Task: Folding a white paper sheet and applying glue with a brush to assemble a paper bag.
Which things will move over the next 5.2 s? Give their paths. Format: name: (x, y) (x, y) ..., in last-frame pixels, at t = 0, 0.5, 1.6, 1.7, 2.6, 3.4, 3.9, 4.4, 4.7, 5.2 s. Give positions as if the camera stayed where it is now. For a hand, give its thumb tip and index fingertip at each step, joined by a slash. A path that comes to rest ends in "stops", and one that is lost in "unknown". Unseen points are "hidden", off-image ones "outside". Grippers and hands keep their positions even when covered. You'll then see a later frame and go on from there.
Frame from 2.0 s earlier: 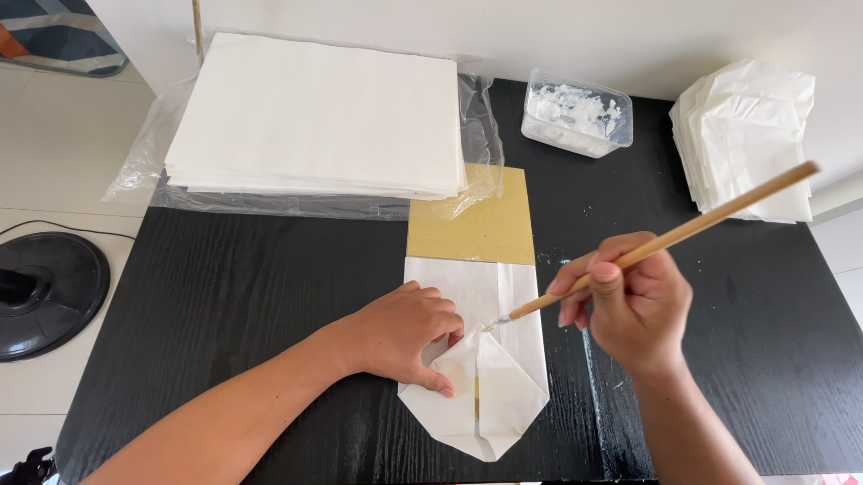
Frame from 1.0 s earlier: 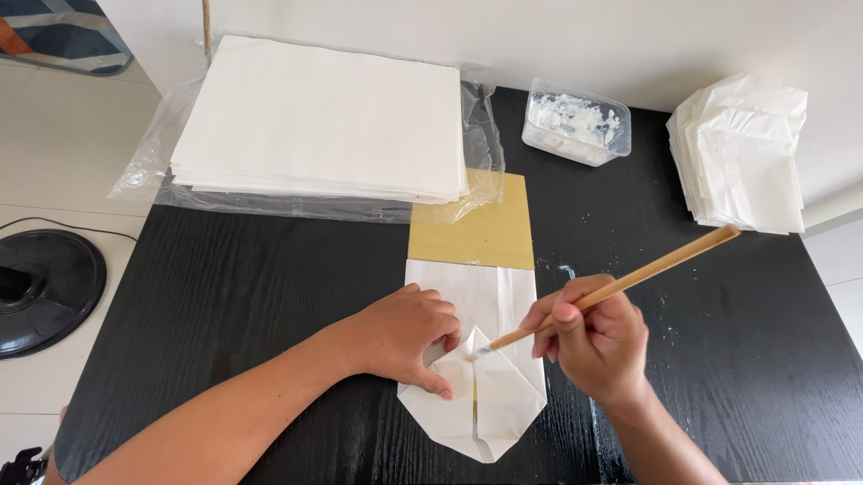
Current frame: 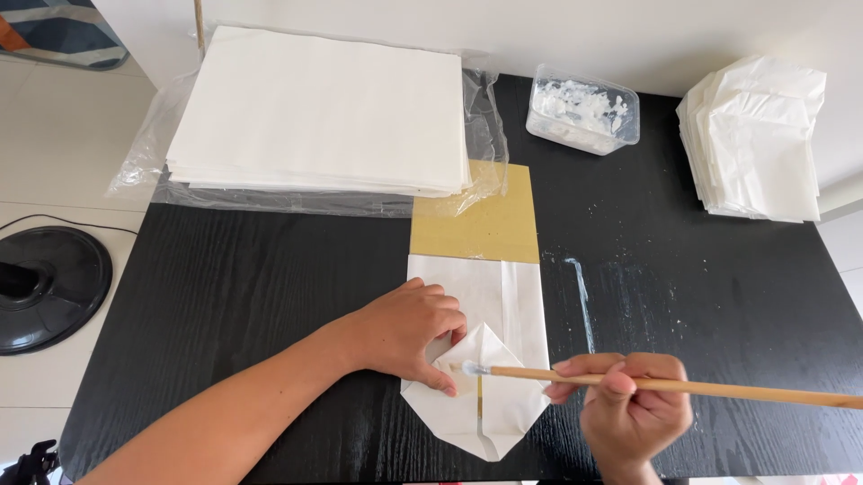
wooden-handled glue brush: (663, 385) (647, 396) (717, 162) (685, 139) (603, 133) (599, 145) stops
left hand: (452, 401)/(444, 349) (451, 401)/(453, 351) (458, 401)/(457, 352) (459, 401)/(457, 352) (456, 399)/(458, 349) (454, 399)/(453, 351) (456, 394)/(445, 356) (450, 393)/(445, 374) (451, 393)/(470, 369) (435, 417)/(483, 401)
right hand: (618, 378)/(613, 371) (617, 384)/(613, 381) (705, 144)/(685, 141) (674, 124)/(658, 123) (590, 124)/(579, 120) (558, 281)/(560, 257) (514, 385)/(506, 342) (514, 394)/(507, 363) (517, 400)/(504, 376) (531, 413)/(493, 401)

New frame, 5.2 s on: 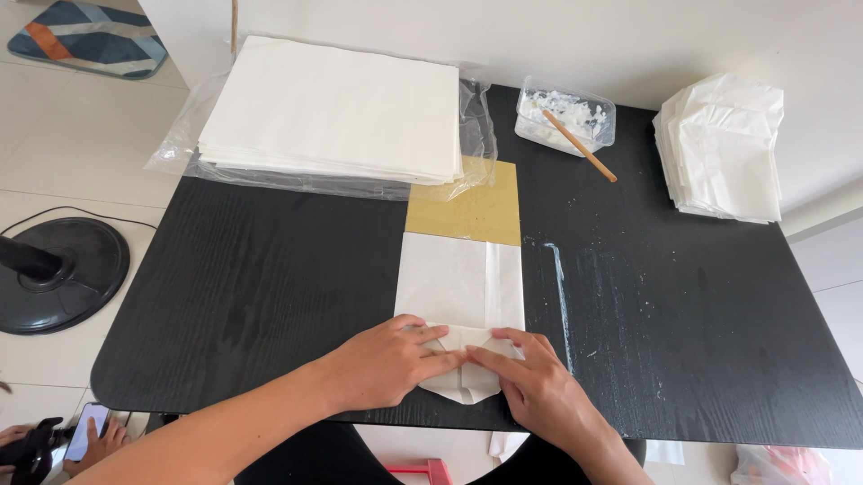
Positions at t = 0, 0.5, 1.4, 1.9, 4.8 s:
wooden-handled glue brush: (576, 141) (576, 141) (576, 141) (576, 141) (652, 107)
left hand: (421, 368)/(464, 355) (447, 393)/(464, 338) (460, 353)/(456, 282) (441, 371)/(441, 305) unknown
right hand: (506, 366)/(472, 352) (476, 386)/(479, 346) (474, 354)/(483, 322) (572, 207)/(611, 188) (658, 98)/(653, 101)

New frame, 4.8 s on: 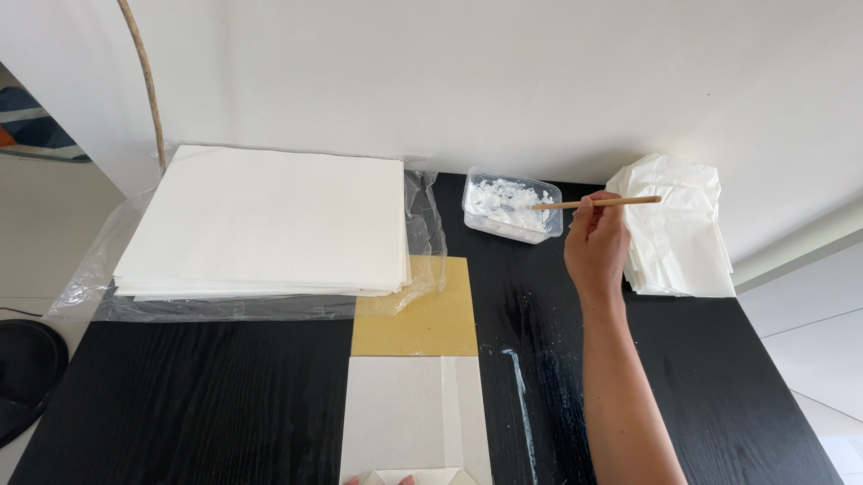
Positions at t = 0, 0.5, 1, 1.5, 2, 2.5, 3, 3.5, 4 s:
wooden-handled glue brush: (588, 203) (600, 203) (630, 232) outside outside outside outside outside outside
right hand: (591, 201)/(587, 203) (604, 198)/(599, 201) (666, 212)/(645, 226) outside outside outside outside outside outside

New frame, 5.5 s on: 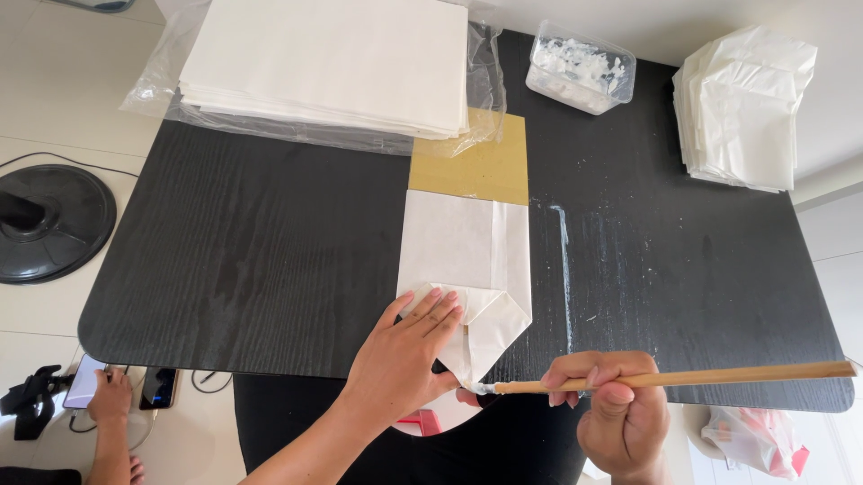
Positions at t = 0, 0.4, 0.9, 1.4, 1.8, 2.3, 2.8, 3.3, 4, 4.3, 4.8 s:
wooden-handled glue brush: (661, 379) (680, 345) (662, 319) (650, 311) (696, 359) (680, 411) (675, 433) (675, 431) (656, 421) (671, 411) (623, 390)
left hand: (463, 374)/(460, 307) (462, 375)/(460, 308) (460, 376)/(460, 308) (463, 387)/(461, 309) (459, 384)/(461, 309) (463, 387)/(460, 308) (468, 399)/(461, 306) (458, 398)/(460, 307) (459, 401)/(452, 309) (443, 395)/(430, 302) (445, 395)/(429, 301)
right hand: (622, 387)/(598, 387) (671, 341)/(645, 344) (644, 313)/(625, 323) (630, 304)/(614, 316) (670, 353)/(640, 355) (656, 415)/(614, 403) (627, 427)/(594, 418) (638, 430)/(602, 421) (622, 416)/(589, 415) (602, 396)/(599, 385) (566, 389)/(567, 381)

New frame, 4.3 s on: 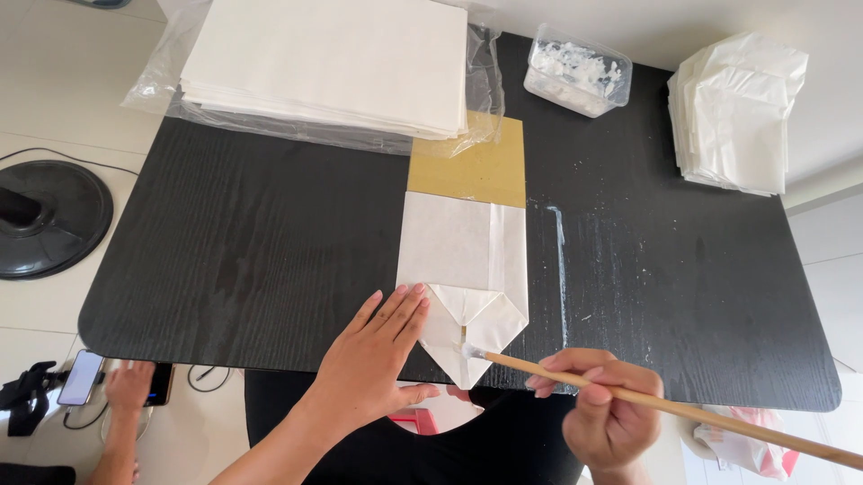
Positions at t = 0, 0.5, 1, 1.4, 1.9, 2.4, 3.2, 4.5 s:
wooden-handled glue brush: (663, 406) (617, 385) (654, 421) (616, 415) (631, 415) (676, 436) (637, 383) (660, 367)
partly folded white paper bag: (464, 282) (462, 282) (459, 294) stops
left hand: (440, 392)/(428, 299) (442, 392)/(427, 298) (439, 390)/(419, 314) (450, 385)/(418, 319) (453, 383)/(417, 319) (453, 386)/(418, 321) (461, 383)/(421, 320) (455, 376)/(422, 319)
right hand: (596, 391)/(594, 380) (562, 384)/(563, 376) (604, 420)/(598, 400) (558, 418)/(558, 397) (574, 416)/(572, 399) (619, 434)/(605, 420) (615, 382)/(598, 385) (639, 362)/(624, 370)

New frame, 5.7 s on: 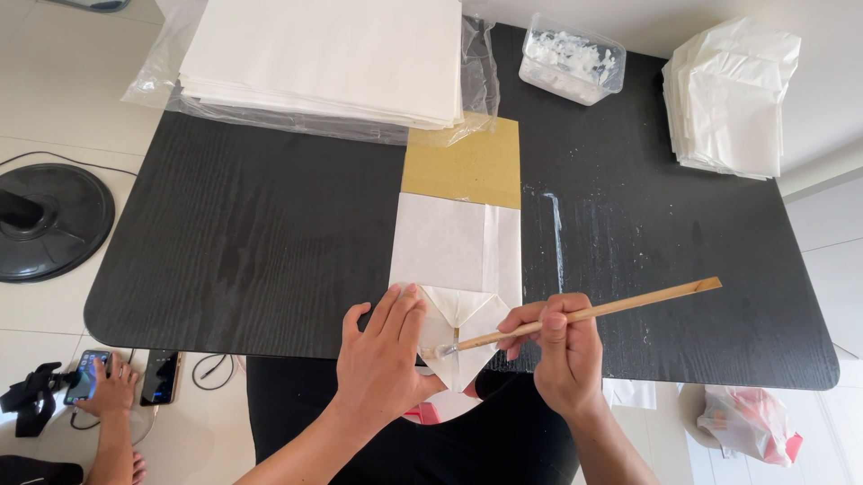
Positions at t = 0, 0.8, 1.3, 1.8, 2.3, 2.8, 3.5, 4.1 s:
wooden-handled glue brush: (573, 318) (631, 336) (663, 338) (659, 307) (547, 299) (518, 292) (645, 343) (654, 363)
left hand: (459, 363)/(422, 306) (457, 364)/(421, 308) (459, 363)/(421, 307) (451, 368)/(423, 306) (457, 370)/(421, 306) (453, 372)/(420, 304) (443, 380)/(423, 300) (452, 371)/(437, 306)
right hand: (556, 316)/(545, 324) (623, 330)/(604, 338) (647, 331)/(632, 341) (599, 322)/(587, 321) (504, 322)/(498, 326) (476, 316)/(465, 316) (607, 341)/(590, 346) (647, 359)/(623, 362)

